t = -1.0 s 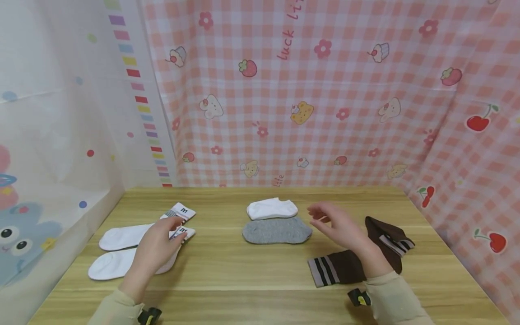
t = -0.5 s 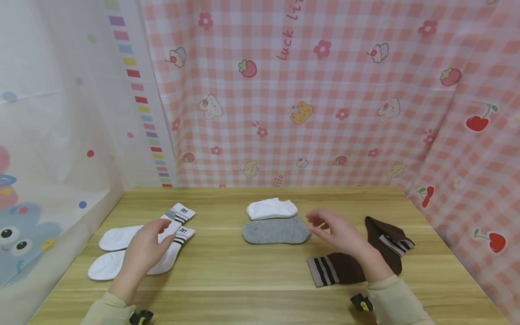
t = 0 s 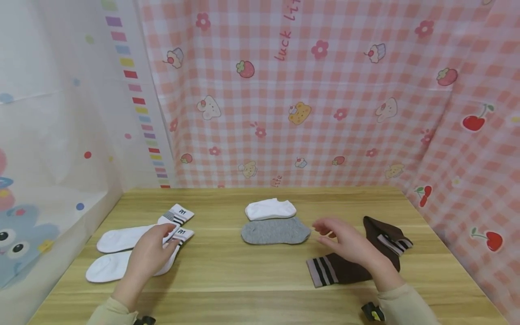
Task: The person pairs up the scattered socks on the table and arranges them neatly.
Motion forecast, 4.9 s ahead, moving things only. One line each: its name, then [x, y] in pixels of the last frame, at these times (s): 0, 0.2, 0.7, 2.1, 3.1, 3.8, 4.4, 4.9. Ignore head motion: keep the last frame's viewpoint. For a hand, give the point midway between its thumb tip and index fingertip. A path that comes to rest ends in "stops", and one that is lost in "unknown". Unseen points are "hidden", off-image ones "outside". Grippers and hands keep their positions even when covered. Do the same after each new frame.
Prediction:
left hand: [180, 230] [188, 229] [211, 234] [270, 252] [292, 261] [306, 267] [313, 273] [311, 272]
right hand: [312, 229] [319, 231] [335, 232] [379, 242] [384, 247] [381, 259] [376, 265] [338, 266]

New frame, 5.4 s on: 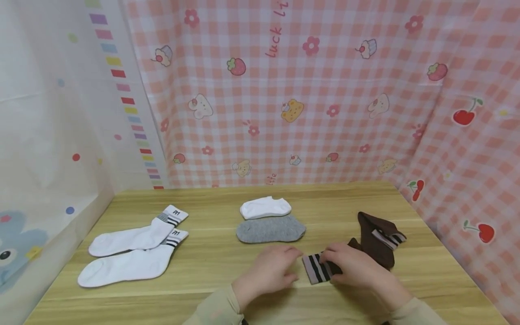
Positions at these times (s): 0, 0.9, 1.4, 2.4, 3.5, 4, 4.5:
brown sock with striped cuff: [332, 267] [335, 270] [343, 253] [327, 241] [330, 244] stops
left hand: [297, 259] [290, 252] [287, 248] [292, 252] [311, 261] [322, 265] [322, 268]
right hand: [322, 266] [324, 257] [334, 220] [348, 209] [381, 221] [370, 224] [365, 228]

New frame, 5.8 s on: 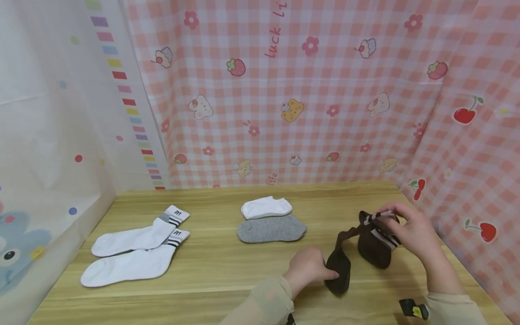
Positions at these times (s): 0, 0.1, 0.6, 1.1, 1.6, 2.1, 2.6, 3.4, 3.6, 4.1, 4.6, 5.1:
brown sock with striped cuff: [340, 240] [341, 238] [357, 239] [363, 232] [357, 222] [346, 223] [334, 222] [305, 231] [298, 236] [284, 245] [276, 259] [276, 262]
left hand: [325, 270] [326, 271] [329, 269] [318, 244] [301, 227] [287, 216] [277, 211] [253, 210] [247, 213] [236, 220] [230, 231] [229, 241]
right hand: [372, 213] [373, 211] [380, 200] [404, 195] [406, 197] [393, 200] [383, 201] [352, 211] [345, 216] [331, 227] [321, 237] [319, 240]

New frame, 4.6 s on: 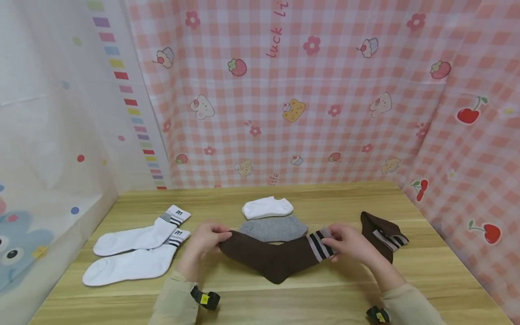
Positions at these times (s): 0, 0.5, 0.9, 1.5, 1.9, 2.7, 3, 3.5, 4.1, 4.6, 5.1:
brown sock with striped cuff: [376, 227] [376, 227] [376, 227] [376, 227] [376, 227] [376, 227] [376, 227] [376, 227] [376, 227] [374, 230] [368, 234]
left hand: [231, 231] [230, 241] [230, 241] [227, 243] [227, 243] [226, 239] [229, 234] [232, 231] [235, 232] [241, 233] [250, 234]
right hand: [322, 238] [321, 241] [319, 241] [316, 243] [315, 243] [326, 235] [340, 231] [354, 233] [363, 240] [364, 243] [357, 247]

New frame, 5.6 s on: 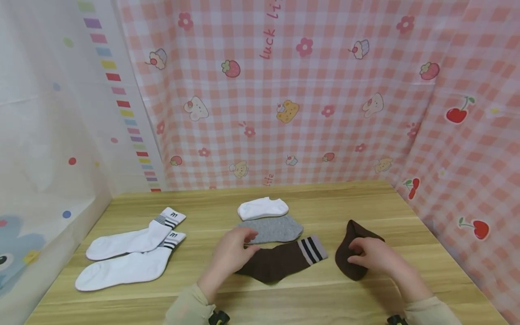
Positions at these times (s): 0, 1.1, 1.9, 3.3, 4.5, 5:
brown sock with striped cuff: [354, 236] [351, 239] [349, 246] [345, 246] [348, 243] [349, 244]
left hand: [257, 237] [293, 247] [321, 263] [339, 276] stops
right hand: [343, 250] [341, 256] [351, 247] [349, 251] [357, 253] [360, 252]

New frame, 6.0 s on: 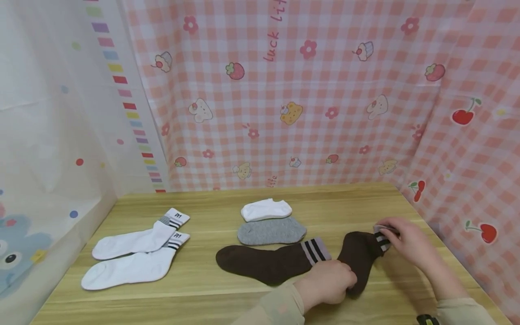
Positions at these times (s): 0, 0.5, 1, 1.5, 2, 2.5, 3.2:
brown sock with striped cuff: [359, 248] [371, 252] [366, 252] [351, 243] [339, 229] [322, 227] [302, 227]
left hand: [339, 283] [345, 261] [325, 234] [301, 218] [282, 210] [267, 208] [246, 208]
right hand: [371, 226] [388, 216] [396, 210] [398, 208] [394, 209] [376, 208] [355, 209]

